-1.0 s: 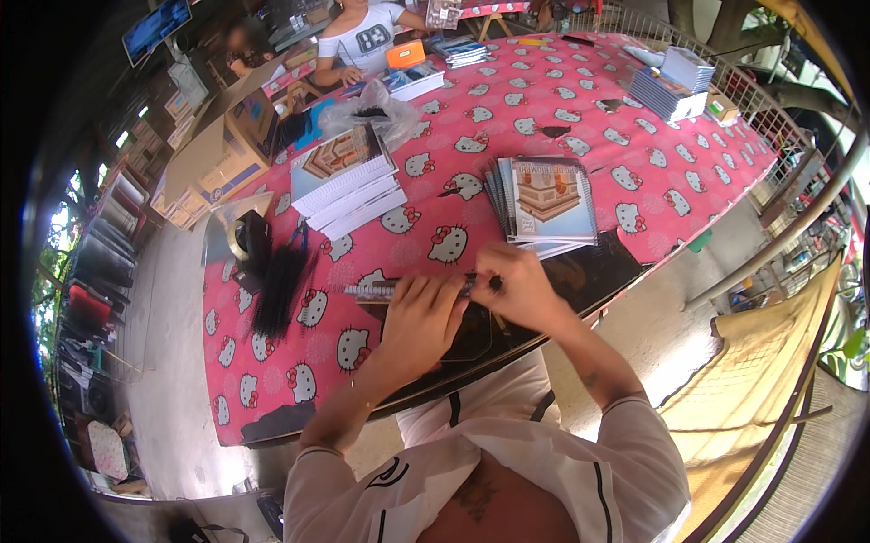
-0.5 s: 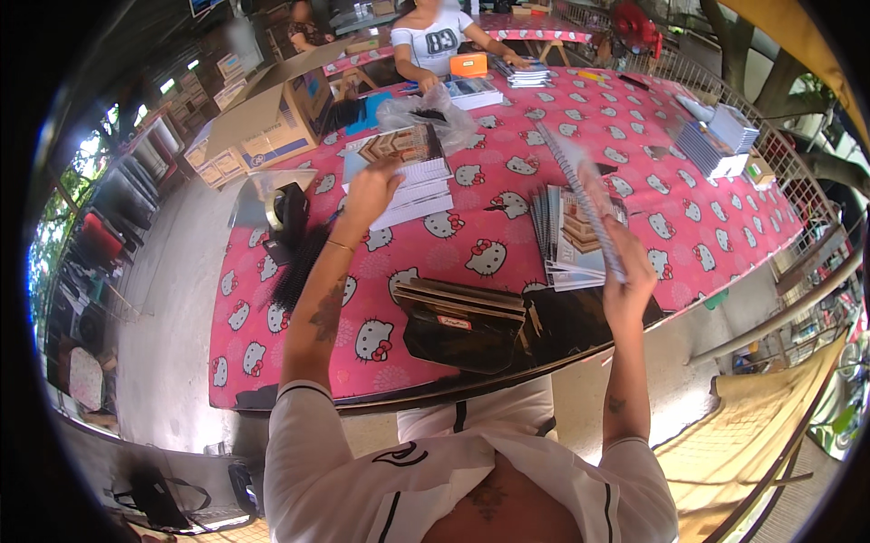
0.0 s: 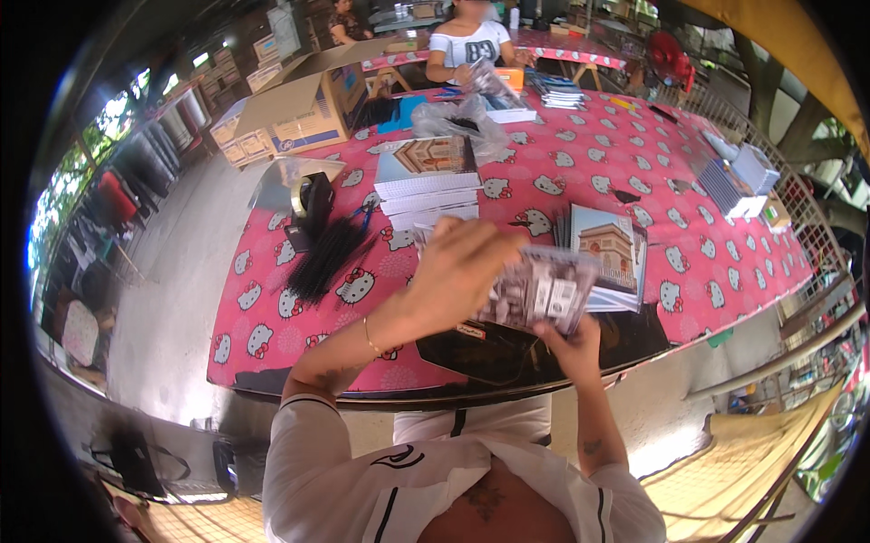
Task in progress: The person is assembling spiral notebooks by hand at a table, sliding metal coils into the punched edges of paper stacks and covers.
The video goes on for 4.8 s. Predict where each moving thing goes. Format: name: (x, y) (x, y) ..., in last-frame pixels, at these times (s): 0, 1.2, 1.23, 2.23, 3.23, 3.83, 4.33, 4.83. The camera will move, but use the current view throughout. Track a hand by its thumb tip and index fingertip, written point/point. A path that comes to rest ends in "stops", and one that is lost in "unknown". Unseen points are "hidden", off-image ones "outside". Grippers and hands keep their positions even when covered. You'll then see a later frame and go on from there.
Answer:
notebook with arch picture cover: (517, 282) (507, 303) (506, 303) (514, 307) (492, 306) (496, 304) (511, 311) (501, 309)
thin black spiral coil: hidden hidden hidden (425, 290) hidden hidden hidden (448, 290)
left hand: (501, 261)/(519, 241) (362, 258)/(358, 257) (364, 259)/(360, 256) (436, 300)/(434, 287) (479, 332)/(456, 283) (496, 320)/(480, 262) (508, 333)/(498, 277) (513, 351)/(504, 296)
right hand: (533, 328)/(545, 299) (552, 317)/(576, 286) (550, 316)/(576, 285) (454, 302)/(456, 293) (506, 309)/(500, 293) (506, 310)/(502, 293) (538, 327)/(545, 293) (517, 319)/(522, 309)

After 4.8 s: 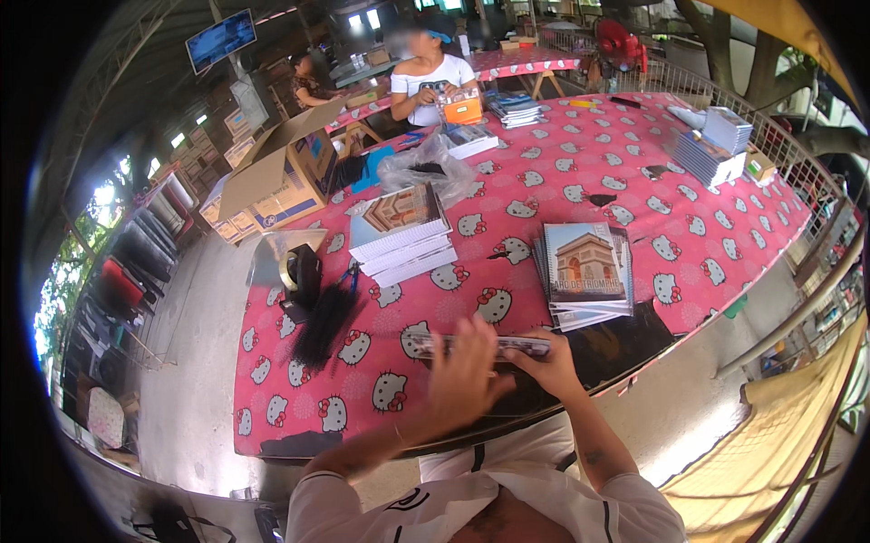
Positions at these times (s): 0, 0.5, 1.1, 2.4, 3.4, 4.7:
notebook with arch picture cover: (487, 348) (472, 353) (461, 348) (585, 312) (568, 267) (568, 267)
notebook with arch picture cover: (396, 216) (396, 216) (396, 216) (396, 216) (527, 314) (510, 339)
left hand: (508, 384)/(488, 334) (516, 395)/(495, 340) (522, 379)/(500, 322) (515, 346)/(517, 311) (484, 316)/(490, 293) (410, 330)/(406, 311)
right hand: (506, 352)/(509, 341) (508, 364)/(500, 344) (504, 361)/(495, 339) (519, 403)/(577, 327) (525, 361)/(527, 342) (443, 345)/(441, 332)

